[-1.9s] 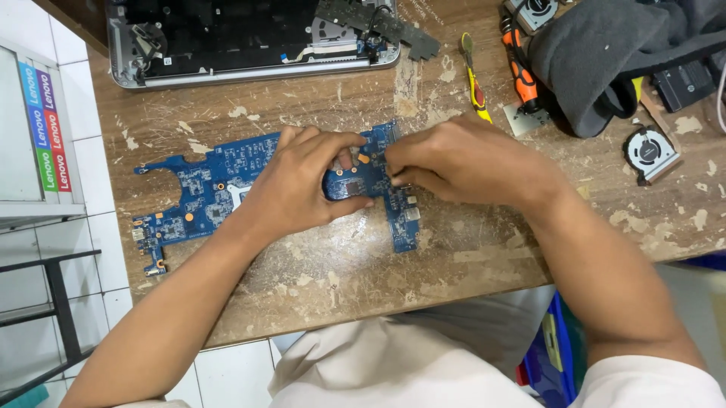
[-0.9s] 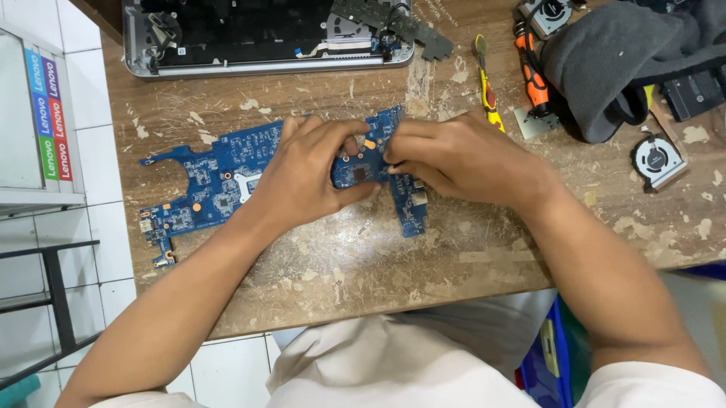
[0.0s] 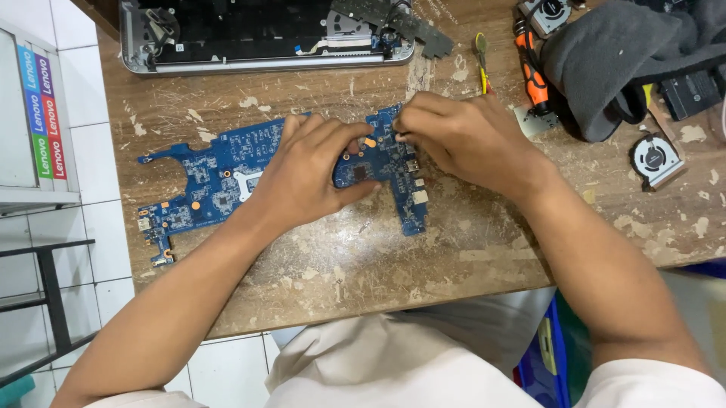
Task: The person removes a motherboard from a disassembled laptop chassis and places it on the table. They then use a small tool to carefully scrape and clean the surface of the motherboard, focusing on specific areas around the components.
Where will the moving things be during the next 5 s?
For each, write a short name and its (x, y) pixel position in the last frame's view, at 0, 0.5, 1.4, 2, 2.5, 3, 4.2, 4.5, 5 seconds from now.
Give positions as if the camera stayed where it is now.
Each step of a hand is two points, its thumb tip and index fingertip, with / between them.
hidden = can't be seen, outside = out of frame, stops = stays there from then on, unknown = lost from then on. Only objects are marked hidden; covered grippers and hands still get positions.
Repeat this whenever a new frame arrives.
small black scraping tool: (404, 134) (396, 144) (399, 154) (402, 144) (402, 144) (401, 166) (407, 142) (406, 167) (411, 147)
left hand: (377, 190)/(373, 135) (377, 192)/(373, 138) (375, 191)/(372, 136) (375, 191)/(372, 136) (375, 191)/(373, 141) (378, 192)/(373, 152) stops
right hand: (408, 134)/(409, 142) (400, 143)/(402, 148) (403, 154)/(398, 161) (414, 146)/(403, 154) (409, 147)/(400, 155) (406, 163)/(399, 171) (416, 141)/(409, 149) (410, 166)/(400, 174) (419, 146)/(410, 155)

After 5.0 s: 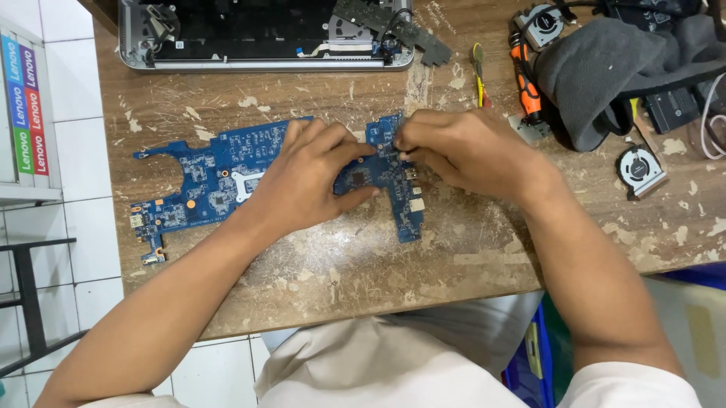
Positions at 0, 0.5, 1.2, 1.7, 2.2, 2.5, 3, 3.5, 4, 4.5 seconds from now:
small black scraping tool: (408, 151) (412, 146) (404, 163) (403, 182) (402, 162) (401, 162) (404, 166) (405, 152) (412, 170) (414, 200)
left hand: (373, 194)/(368, 157) (373, 193)/(368, 155) (372, 195)/(368, 156) (371, 194)/(368, 156) (373, 197)/(372, 155) (373, 194)/(371, 156) (369, 176)/(365, 143) (368, 181)/(366, 157) (380, 196)/(379, 176) (378, 196)/(383, 181)
right hand: (416, 151)/(407, 159) (421, 149)/(414, 158) (411, 163)/(405, 173) (412, 179)/(401, 190) (409, 162)/(401, 168) (406, 164)/(399, 167) (405, 174)/(403, 175) (409, 160)/(407, 160) (406, 185)/(406, 180) (413, 220)/(414, 216)

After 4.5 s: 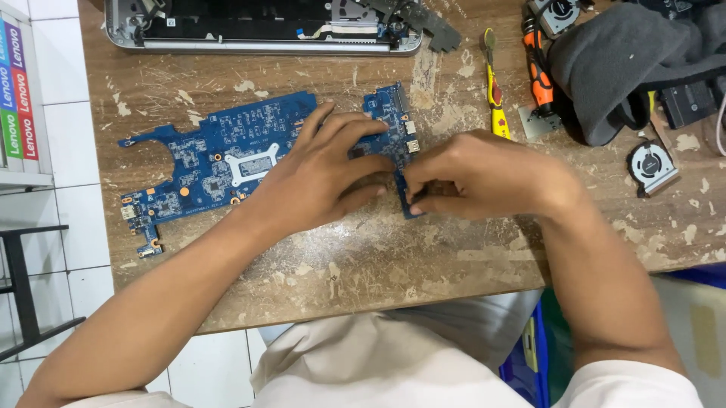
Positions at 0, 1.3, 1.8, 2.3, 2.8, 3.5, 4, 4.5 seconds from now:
small black scraping tool: (420, 195) (422, 168) (433, 179) (434, 181) (430, 168) (413, 157) (416, 156) (411, 139)
left hand: (382, 190)/(387, 175) (359, 158)/(385, 146) (360, 158)/(386, 144) (360, 158)/(386, 142) (360, 157)/(386, 143) (368, 156)/(380, 136) (365, 157)/(381, 144) (369, 162)/(384, 154)
right hand: (418, 216)/(420, 212) (417, 179)/(421, 174) (427, 191)/(435, 185) (432, 194)/(435, 190) (425, 180)/(425, 175) (409, 171)/(418, 166) (411, 158)/(420, 155) (407, 145)/(417, 142)

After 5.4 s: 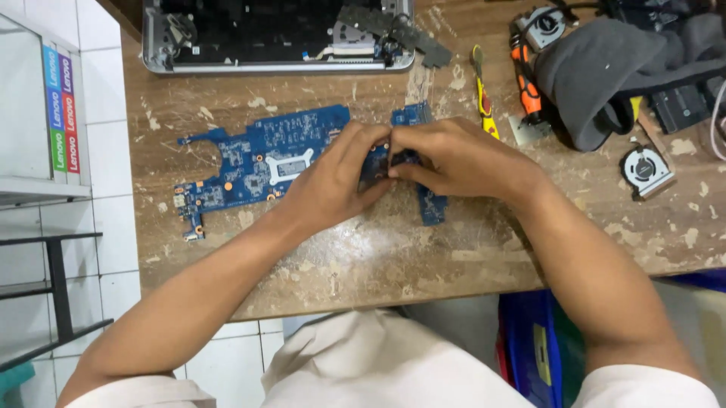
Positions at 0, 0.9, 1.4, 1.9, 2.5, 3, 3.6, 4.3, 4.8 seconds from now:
small black scraping tool: (402, 159) (396, 140) (399, 138) (401, 142) (381, 155) (373, 156) (404, 165) (397, 146) (405, 161)
left hand: (389, 183)/(394, 133) (376, 273)/(412, 262) unknown
right hand: (405, 169)/(372, 145) (387, 153)/(397, 148) (391, 149)/(400, 143) (394, 161)/(406, 154) (376, 162)/(381, 157) (373, 159)/(377, 158) (399, 174)/(401, 168) (392, 150)/(399, 146) (400, 169)/(406, 164)

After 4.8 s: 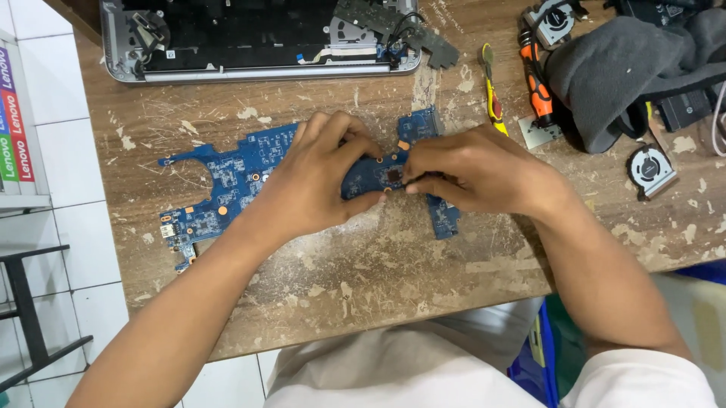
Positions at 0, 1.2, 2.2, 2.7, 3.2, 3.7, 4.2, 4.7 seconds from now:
small black scraping tool: (416, 179) (387, 169) (393, 163) (414, 177) (400, 182) (391, 186) (394, 176) (409, 159)
right hand: (411, 188)/(417, 182) (383, 176)/(386, 170) (391, 162)/(393, 161) (412, 179)/(419, 176) (403, 182)/(407, 182) (393, 185)/(393, 185) (392, 179)/(398, 180) (405, 159)/(419, 162)

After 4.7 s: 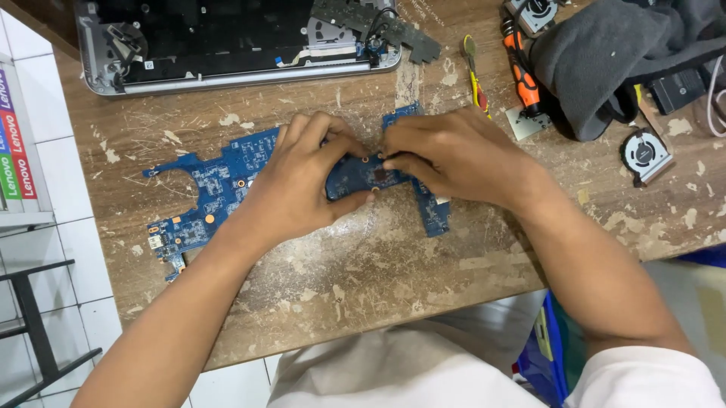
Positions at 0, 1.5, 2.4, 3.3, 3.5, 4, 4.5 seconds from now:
small black scraping tool: (392, 156) (392, 158) (383, 172) (376, 165) (392, 156) (389, 156) (385, 164)
right hand: (389, 156)/(403, 159) (387, 162)/(401, 163) (380, 178)/(384, 178) (371, 171)/(371, 167) (386, 166)/(391, 161) (387, 165)/(392, 162) (377, 168)/(387, 170)

